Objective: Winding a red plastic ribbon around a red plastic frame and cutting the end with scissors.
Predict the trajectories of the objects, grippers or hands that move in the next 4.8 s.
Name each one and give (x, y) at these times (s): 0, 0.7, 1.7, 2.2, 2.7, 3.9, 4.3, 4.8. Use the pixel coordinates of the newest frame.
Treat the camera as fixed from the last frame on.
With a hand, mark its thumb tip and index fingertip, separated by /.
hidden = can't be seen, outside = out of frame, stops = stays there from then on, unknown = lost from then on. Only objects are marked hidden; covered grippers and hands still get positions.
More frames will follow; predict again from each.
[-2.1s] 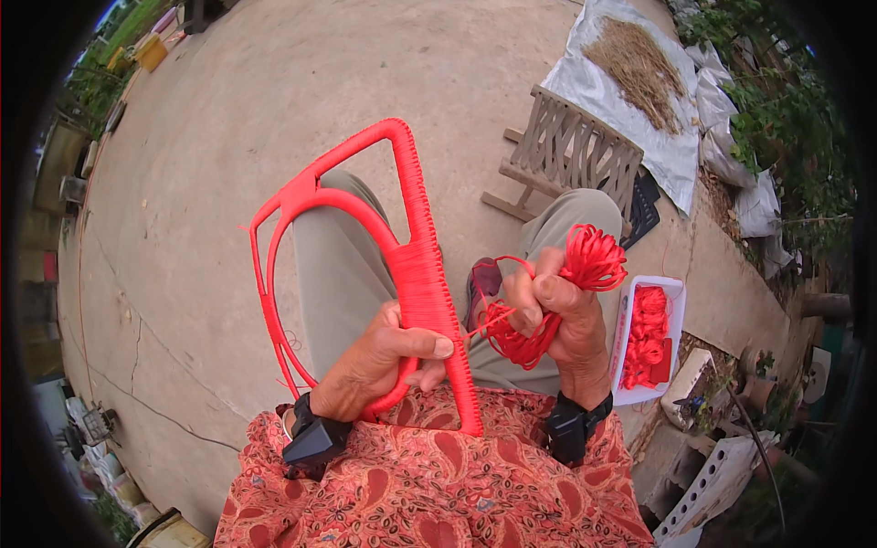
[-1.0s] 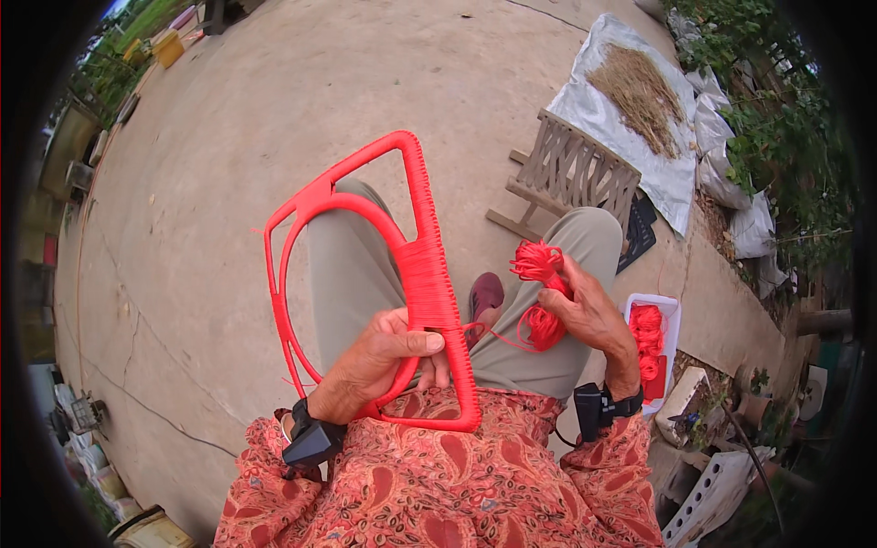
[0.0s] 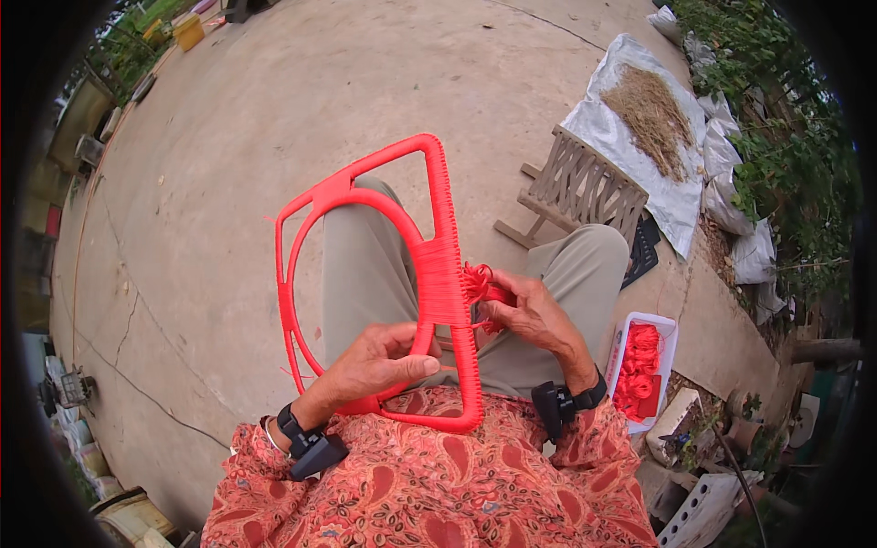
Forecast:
red plastic frame: (434, 271) (433, 270) (419, 257) (423, 255) (422, 250) (422, 238) (428, 250) (433, 258)
bundle of red plastic ribbon: (485, 288) (484, 258) (411, 342) (415, 325) (414, 308) (406, 285) (485, 268) (694, 256)
left hand: (434, 366)/(443, 352) (405, 332)/(419, 315) (394, 339)/(398, 319) (427, 363)/(416, 306) (427, 326)/(421, 292) (410, 300)/(425, 270) (400, 299)/(417, 284) (434, 312)/(445, 300)
right hand: (485, 309)/(483, 292) (489, 272)/(490, 254) (435, 369)/(417, 327) (428, 360)/(414, 309) (474, 313)/(462, 293) (421, 309)/(403, 258) (510, 214)/(502, 177) (693, 227)/(696, 227)

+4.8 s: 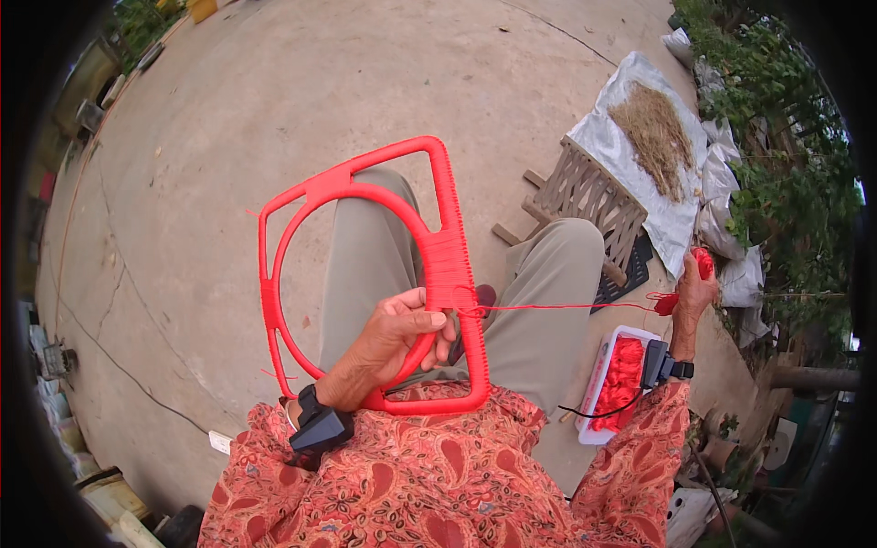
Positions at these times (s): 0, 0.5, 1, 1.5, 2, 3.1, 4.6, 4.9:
red plastic frame: (443, 260) (443, 262) (446, 262) (453, 269) stops
bundle of red plastic ribbon: (689, 278) (537, 332) (565, 334) (587, 325) (586, 325) (611, 350) (533, 346) (547, 338)
left hand: (440, 315)/(450, 304) (457, 321)/(462, 321) (463, 315)/(471, 312) (468, 321)/(474, 320) (468, 334)/(447, 340) (471, 335)/(479, 338) (467, 324)/(467, 326) (470, 326)/(464, 330)
right hand: (691, 251)/(693, 251) (501, 335)/(506, 331) (533, 326)/(543, 341) (576, 307)/(581, 325) (574, 304)/(579, 322) (640, 318)/(636, 334) (502, 334)/(500, 349) (524, 321)/(525, 342)

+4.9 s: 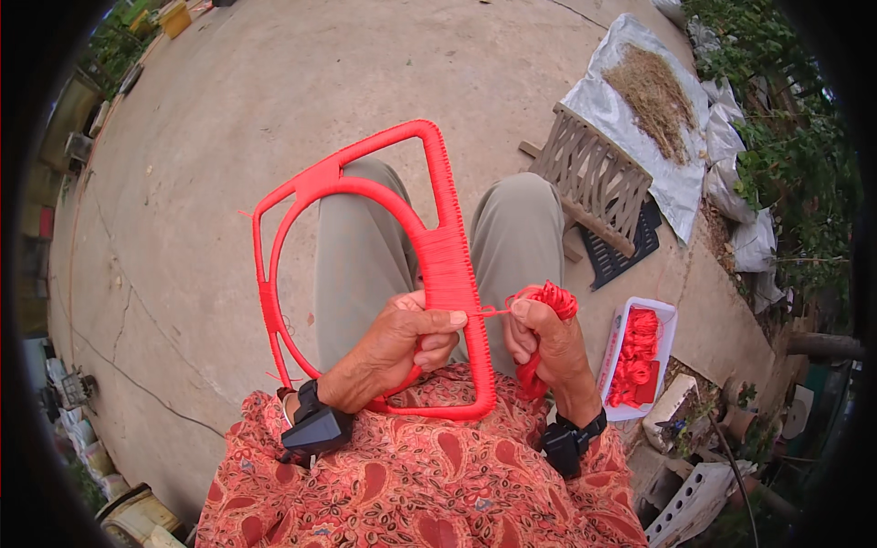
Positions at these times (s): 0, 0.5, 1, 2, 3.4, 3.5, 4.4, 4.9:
red plastic frame: (443, 258) (439, 259) (439, 262) (427, 263) (432, 264) (435, 265) (378, 238) (280, 225)
bundle of red plastic ribbon: (545, 322) (535, 315) (552, 300) (538, 318) (563, 320) (563, 318) (554, 298) (447, 356)
left hand: (462, 314)/(456, 319) (459, 315)/(449, 322) (461, 320)/(452, 327) (449, 314)/(456, 314) (450, 327)/(471, 326) (452, 326)/(472, 324) (401, 299)/(401, 311) (290, 350)/(314, 334)
right hand: (519, 305)/(522, 327) (560, 248)/(545, 288) (561, 242)/(561, 276) (523, 286)/(533, 311) (551, 281)/(551, 306) (554, 276)/(553, 301) (544, 253)/(527, 270) (386, 375)/(377, 341)

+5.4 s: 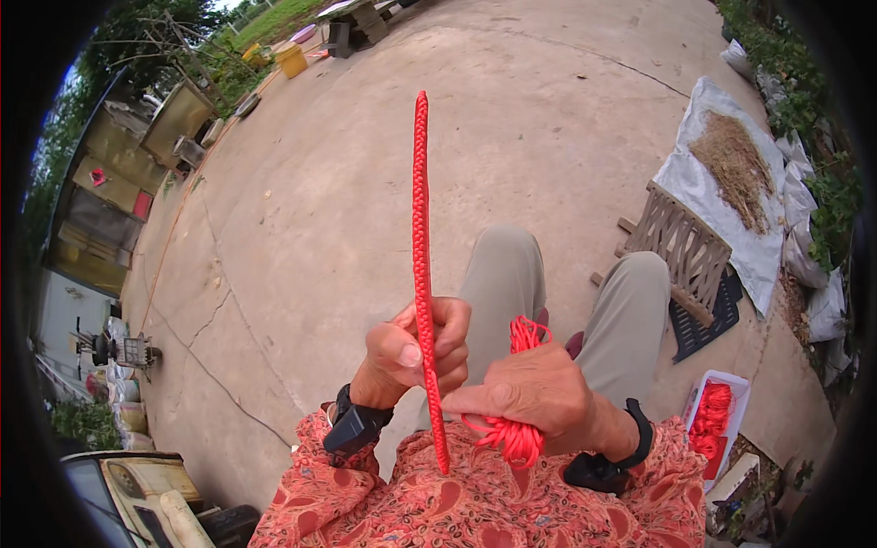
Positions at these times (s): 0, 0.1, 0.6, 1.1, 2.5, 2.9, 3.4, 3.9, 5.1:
red plastic frame: (422, 260) (416, 261) (427, 264) (434, 270) (519, 302) (518, 306) (523, 305) (520, 309) (501, 284)
bundle of red plastic ribbon: (521, 411) (505, 418) (556, 341) (561, 338) (565, 377) (563, 376) (601, 372) (767, 356) (679, 263)
left hand: (401, 357)/(428, 347) (394, 359)/(424, 347) (416, 359)/(438, 346) (435, 366)/(455, 354) (522, 365)/(525, 347) (525, 370)/(521, 353) (529, 327)/(532, 347) (525, 346)/(532, 351) (501, 293)/(497, 311)
right hand: (473, 422)/(456, 400) (463, 429)/(447, 410) (495, 352)/(498, 338) (510, 345)/(510, 334) (526, 393)/(533, 385) (530, 392)/(534, 384) (601, 350)/(595, 338) (810, 314)/(806, 296) (687, 274)/(709, 265)

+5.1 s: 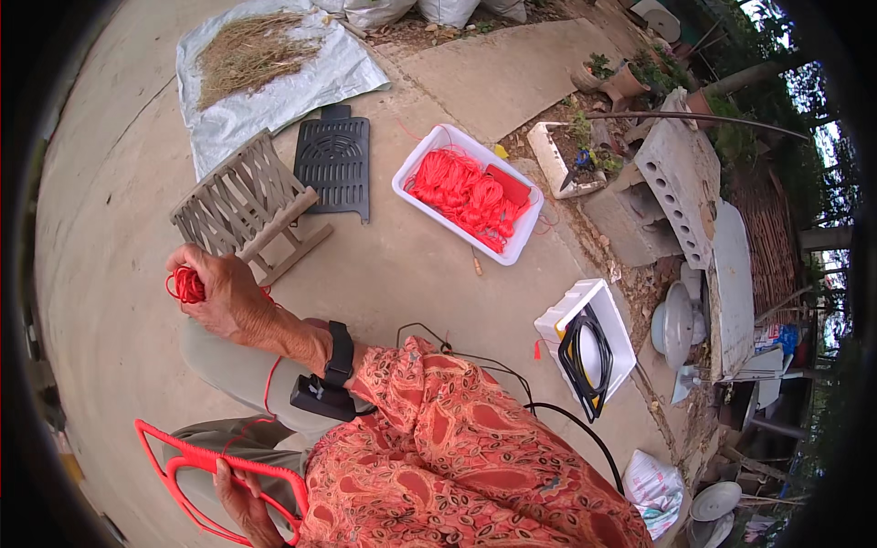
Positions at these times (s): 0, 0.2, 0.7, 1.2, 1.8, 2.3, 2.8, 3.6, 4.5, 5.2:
red plastic frame: (206, 459) (198, 443) (184, 446) (181, 435) (181, 402) (184, 376) (178, 362) (180, 383) (191, 400) (191, 387)
bundle of red plastic ribbon: (189, 285) (200, 279) (229, 114) (233, 208) stops
black connector with cables: hidden hidden hidden hidden (528, 444) (528, 444) (528, 444) (528, 444) (528, 444) (515, 470)
left hand: (213, 460)/(228, 466) (208, 445)/(223, 452) (199, 450)/(210, 452) (195, 439)/(208, 445) (192, 411)/(206, 423) (193, 382)/(205, 396) (185, 368)/(198, 384) (188, 383)/(204, 404) (206, 412)/(217, 420) (203, 397)/(217, 409)
right hand: (187, 298)/(182, 265) (194, 294)/(191, 261) (141, 92)/(159, 67) (192, 192)/(204, 155) (495, 203)/(489, 207) (422, 158)/(413, 164) (212, 151)/(218, 153) (231, 154)/(232, 161) (577, 408)/(578, 420) (525, 476)/(521, 475)

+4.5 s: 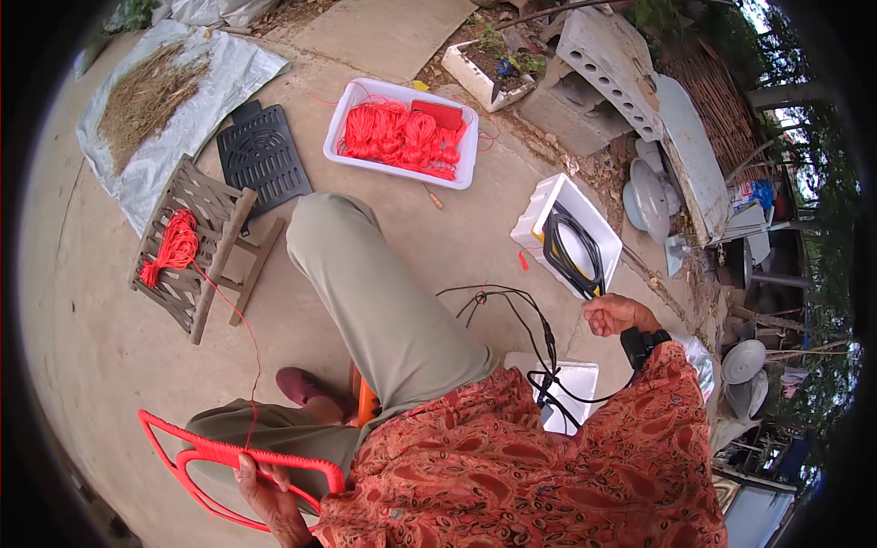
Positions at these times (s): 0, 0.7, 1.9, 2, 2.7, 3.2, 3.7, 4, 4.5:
red plastic frame: (219, 452) (213, 440) (205, 415) stops
black connector with cables: (551, 359) (547, 386) (541, 400) (543, 399) (545, 394) (544, 395) (548, 413) (555, 422) (554, 431)
left hand: (238, 457)/(251, 459) (228, 444)/(246, 448) (216, 417)/(234, 425) (215, 421)/(233, 427) (217, 423)/(236, 430) stops
right hand: (584, 304)/(590, 316) (559, 388)/(555, 389) (543, 413)/(550, 380) (545, 412)/(551, 379) (537, 411)/(547, 386) (536, 414)/(545, 385) (539, 438)/(543, 401) (546, 450)/(549, 413) (545, 453)/(552, 429)

